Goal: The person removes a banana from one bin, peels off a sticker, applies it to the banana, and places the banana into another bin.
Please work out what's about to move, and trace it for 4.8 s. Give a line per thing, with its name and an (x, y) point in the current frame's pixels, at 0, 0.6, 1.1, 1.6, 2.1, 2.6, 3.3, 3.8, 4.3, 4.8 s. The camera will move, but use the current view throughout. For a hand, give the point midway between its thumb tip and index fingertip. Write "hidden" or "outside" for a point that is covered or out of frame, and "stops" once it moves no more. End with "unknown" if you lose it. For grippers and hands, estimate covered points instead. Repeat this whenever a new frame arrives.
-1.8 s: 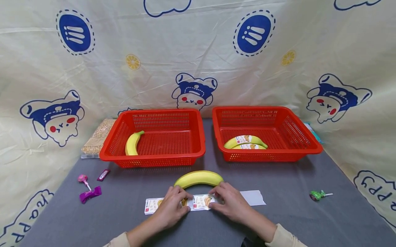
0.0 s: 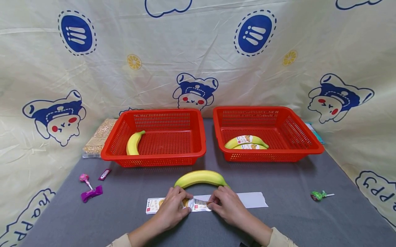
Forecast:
white sticker with banana picture: (203, 202) (209, 200) (205, 195) (201, 192) (200, 181) (200, 174) (200, 174) (200, 174) (209, 175) (208, 175)
left hand: (199, 202) (200, 200) (210, 198) (203, 191) (201, 177) (202, 171) (200, 174) (200, 173) (209, 173) (209, 170)
right hand: (216, 203) (218, 197) (215, 194) (213, 191) (212, 179) (213, 174) (213, 174) (213, 173) (222, 174) (223, 171)

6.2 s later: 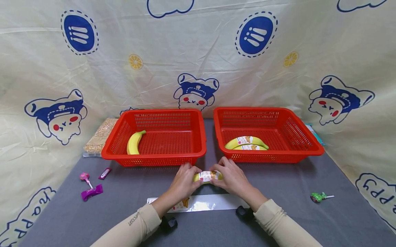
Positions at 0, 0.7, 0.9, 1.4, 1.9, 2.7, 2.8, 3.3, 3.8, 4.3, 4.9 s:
left hand: (209, 176) (211, 177) (209, 177) (207, 178) (207, 178) (201, 180) (201, 181) (200, 182) (200, 182) (200, 182) (202, 179)
right hand: (217, 176) (220, 178) (218, 178) (212, 177) (219, 177) (219, 179) (218, 180) (227, 178) (255, 164) (272, 154) (273, 153)

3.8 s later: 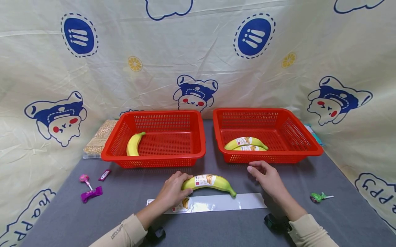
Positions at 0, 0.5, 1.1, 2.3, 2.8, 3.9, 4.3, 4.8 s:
yellow banana: (207, 181) (207, 181) (209, 180) (258, 130) (252, 135) (250, 141) stops
white sticker with banana picture: (205, 180) (206, 180) (207, 179) (255, 129) (249, 134) (248, 140) stops
left hand: (200, 183) (200, 183) (201, 180) (247, 134) (245, 139) (245, 141) (245, 136) (223, 131)
right hand: (254, 165) (271, 155) (272, 153) (272, 153) (271, 153) (272, 153) (270, 155) (246, 163)

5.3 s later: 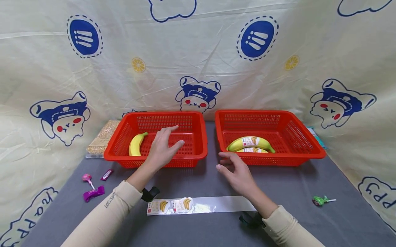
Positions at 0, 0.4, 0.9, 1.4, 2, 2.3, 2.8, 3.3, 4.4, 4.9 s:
yellow banana: (136, 144) (136, 144) (136, 144) (136, 143) (144, 142) (150, 141) (154, 141) (153, 128) (169, 158) (182, 183)
left hand: (188, 134) (166, 131) (151, 131) (148, 137) (155, 143) (158, 144) (156, 146) (155, 131) (165, 162) (180, 183)
right hand: (224, 160) (211, 153) (206, 146) stops

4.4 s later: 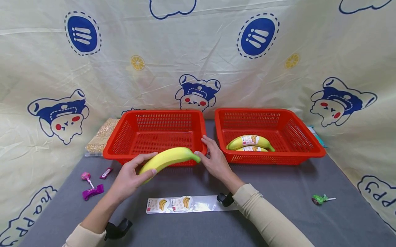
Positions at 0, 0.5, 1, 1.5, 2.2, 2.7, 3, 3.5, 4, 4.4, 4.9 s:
yellow banana: (168, 157) (181, 181) (201, 178) (208, 176) stops
left hand: (165, 161) (179, 182) (198, 177) (208, 174) (195, 173) (179, 188) (174, 198) (174, 203) stops
right hand: (205, 146) (206, 146) (206, 146) (206, 145) (208, 151) (204, 177) (197, 192) (190, 200) stops

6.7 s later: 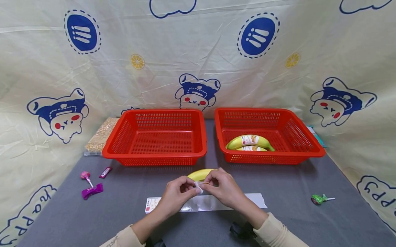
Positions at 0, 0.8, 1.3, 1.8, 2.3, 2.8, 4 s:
white sticker with banana picture: (199, 186) (212, 175) (209, 172) (209, 172) (209, 172) (209, 174) (208, 175)
left hand: (205, 188) (211, 173) (209, 171) (208, 172) (209, 170) (209, 171) (210, 176)
right hand: (210, 185) (222, 172) (221, 171) (222, 172) (221, 170) (223, 172) (218, 178)

